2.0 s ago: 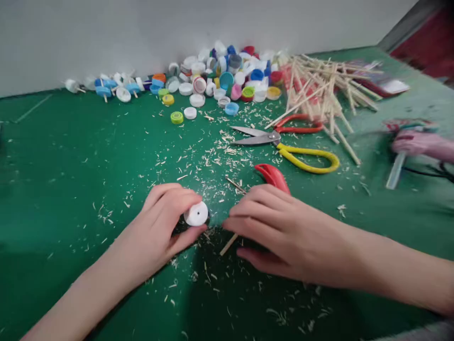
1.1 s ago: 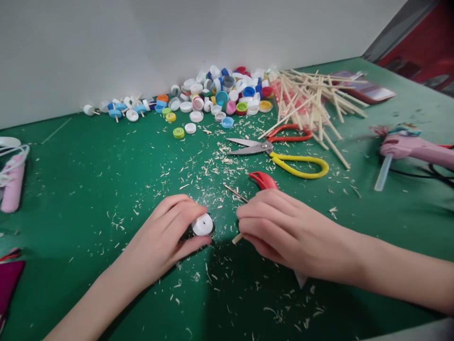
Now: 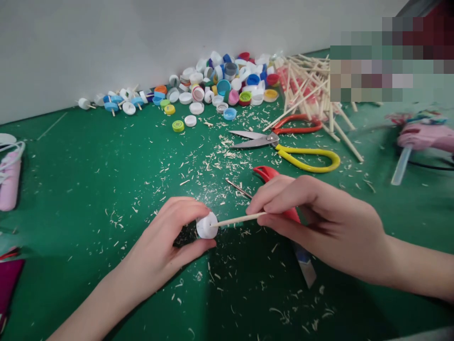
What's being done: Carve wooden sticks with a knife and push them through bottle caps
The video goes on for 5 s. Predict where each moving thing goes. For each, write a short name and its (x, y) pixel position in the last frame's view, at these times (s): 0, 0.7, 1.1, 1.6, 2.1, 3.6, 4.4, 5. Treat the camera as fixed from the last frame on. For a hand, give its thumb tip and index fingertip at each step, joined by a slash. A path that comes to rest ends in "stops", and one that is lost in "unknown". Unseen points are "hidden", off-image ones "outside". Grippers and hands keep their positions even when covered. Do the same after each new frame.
white bottle cap with a hole: (207, 225) (203, 221) (211, 229) (215, 233) (216, 231) (229, 242) (229, 235) (229, 245)
carved wooden stick: (240, 220) (235, 221) (236, 225) (237, 227) (237, 226) (242, 245) (242, 233) (258, 245)
left hand: (206, 235)/(212, 218) (201, 230)/(202, 204) (206, 237)/(213, 218) (213, 242)/(217, 221) (214, 242)/(217, 222) (226, 251)/(237, 227) (231, 240)/(235, 222) (230, 248)/(234, 225)
right hand: (263, 218)/(273, 218) (251, 227)/(238, 224) (254, 227)/(243, 230) (257, 227)/(243, 231) (256, 225)/(247, 232) (240, 252)/(244, 249) (235, 241)/(239, 242) (238, 245)/(241, 247)

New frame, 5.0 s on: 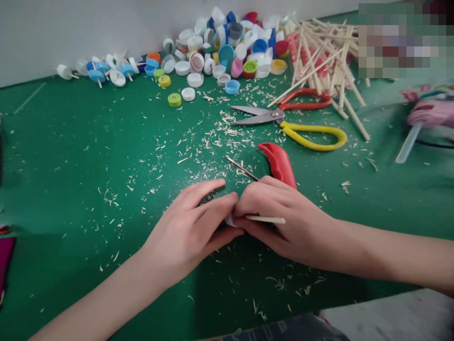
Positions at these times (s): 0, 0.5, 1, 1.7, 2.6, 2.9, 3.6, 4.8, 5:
white bottle cap with a hole: (231, 221) (229, 223) (227, 217) (228, 204) (220, 197) (213, 195) (232, 163) (212, 163) (210, 164)
carved wooden stick: (261, 219) (228, 224) (228, 216) (228, 202) (219, 192) (218, 196) (260, 160) (232, 145) (230, 146)
left hand: (231, 223)/(236, 202) (247, 242)/(237, 202) (244, 231)/(235, 224) (243, 209)/(227, 199) (226, 206)/(229, 184) (212, 204)/(214, 180) (232, 180)/(215, 161) (209, 172)/(208, 176) (208, 171)/(207, 177)
right hand: (240, 219)/(243, 221) (250, 222)/(236, 219) (232, 214)/(240, 233) (236, 203)/(232, 221) (242, 189)/(238, 208) (247, 204)/(223, 199) (309, 158)/(285, 156) (293, 124)/(297, 104) (294, 131)/(299, 103)

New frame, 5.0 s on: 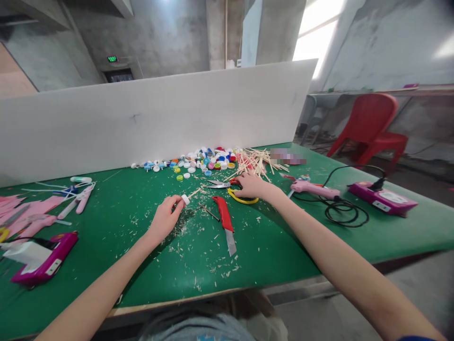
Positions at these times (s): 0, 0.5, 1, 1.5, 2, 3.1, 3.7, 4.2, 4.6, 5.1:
white bottle cap with a hole: (185, 199) (185, 199) (181, 197) (173, 192) (167, 189) (173, 194) (169, 193) hidden hidden hidden
carved wooden stick: (194, 192) (194, 192) (190, 191) (180, 183) (174, 181) (179, 185) (179, 184) (184, 187) stops
scissors with red and yellow handles: (234, 188) (233, 188) (231, 189) (229, 163) (209, 190) (204, 198) (204, 203) (204, 207) (206, 210) (204, 204)
left hand: (183, 201)/(184, 207) (184, 201)/(184, 207) (181, 199)/(182, 205) (172, 192)/(174, 201) (164, 189)/(167, 203) (171, 192)/(170, 210) (174, 190)/(170, 187) (178, 198)/(177, 203) (178, 200)/(177, 207) (188, 196)/(176, 190)
right hand: (234, 193)/(237, 181) (235, 195)/(240, 183) (232, 196)/(237, 185) (227, 158)/(221, 175) (203, 188)/(212, 206) (196, 206)/(201, 206) (196, 211)/(205, 210) (193, 216)/(202, 214) (204, 219)/(208, 218) (205, 211)/(206, 201)

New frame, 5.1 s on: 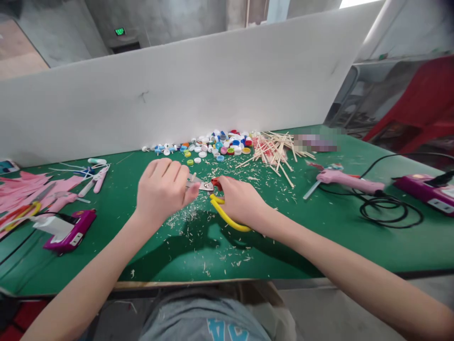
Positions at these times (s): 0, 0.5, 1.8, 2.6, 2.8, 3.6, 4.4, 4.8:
scissors with red and yellow handles: (215, 192) (217, 192) (219, 192) (220, 192) (221, 193) (219, 186) (241, 172) (247, 169)
left hand: (198, 184)/(186, 177) (218, 188)/(195, 182) (204, 175)/(198, 185) (203, 175)/(198, 185) (204, 175)/(199, 185) (186, 161)/(187, 174) (195, 192)/(179, 204) (194, 206)/(180, 209)
right hand: (216, 200)/(218, 189) (221, 196)/(223, 186) (219, 196)/(224, 188) (219, 197)/(224, 188) (219, 197)/(224, 187) (224, 190)/(230, 184) (244, 176)/(251, 173) (249, 173)/(257, 169)

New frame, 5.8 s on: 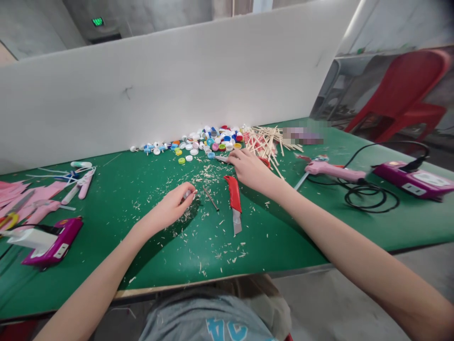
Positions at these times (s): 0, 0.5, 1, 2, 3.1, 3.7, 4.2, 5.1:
white bottle cap with a hole: (188, 194) (187, 194) (195, 197) (287, 186) (286, 182) (301, 168) (296, 161) (300, 182)
carved wooden stick: hidden hidden hidden (287, 193) hidden (312, 175) (304, 165) hidden
pink hot glue gun: (321, 168) (321, 168) (321, 168) (323, 169) (355, 170) (332, 171) (366, 164) (386, 191)
left hand: (195, 194)/(195, 197) (195, 194)/(195, 196) (202, 198)/(201, 200) (288, 198)/(286, 191) (286, 193)/(287, 188) (308, 176)/(308, 175) (301, 168)/(300, 166) (300, 191)/(297, 187)
right hand: (239, 166)/(226, 162) (219, 181)/(219, 181) (270, 165)/(264, 160) (336, 174)/(337, 168) (357, 174)/(351, 174) (343, 179)/(338, 168) (369, 172)/(364, 167) (380, 208)/(352, 185)

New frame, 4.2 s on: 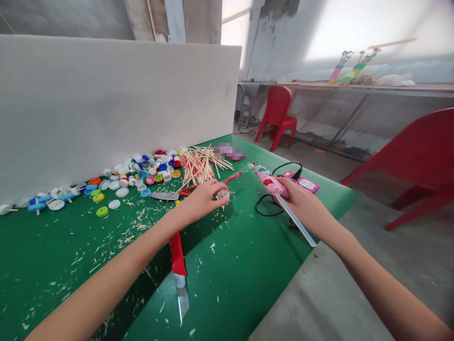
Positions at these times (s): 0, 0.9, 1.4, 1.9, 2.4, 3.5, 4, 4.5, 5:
white bottle cap with a hole: (223, 195) (229, 217) (230, 216) (230, 217) (230, 217) (228, 217) (227, 217) (205, 219) (94, 220)
pink hot glue gun: (271, 184) (287, 215) (279, 225) (269, 218) (268, 213) (264, 209) (269, 206) (266, 190) (243, 200)
left hand: (229, 199)/(229, 194) (233, 223)/(231, 218) (236, 223)/(229, 217) (236, 225)/(228, 217) (236, 225)/(228, 215) (234, 225)/(226, 217) (234, 225)/(225, 218) (211, 224)/(205, 216) (101, 221)/(92, 221)
right hand: (274, 192)/(271, 185) (287, 234)/(267, 210) (280, 243)/(255, 219) (271, 235)/(288, 241) (269, 231)/(290, 232) (265, 225)/(285, 234) (269, 221)/(284, 239) (265, 196)/(269, 195) (233, 208)/(234, 192)

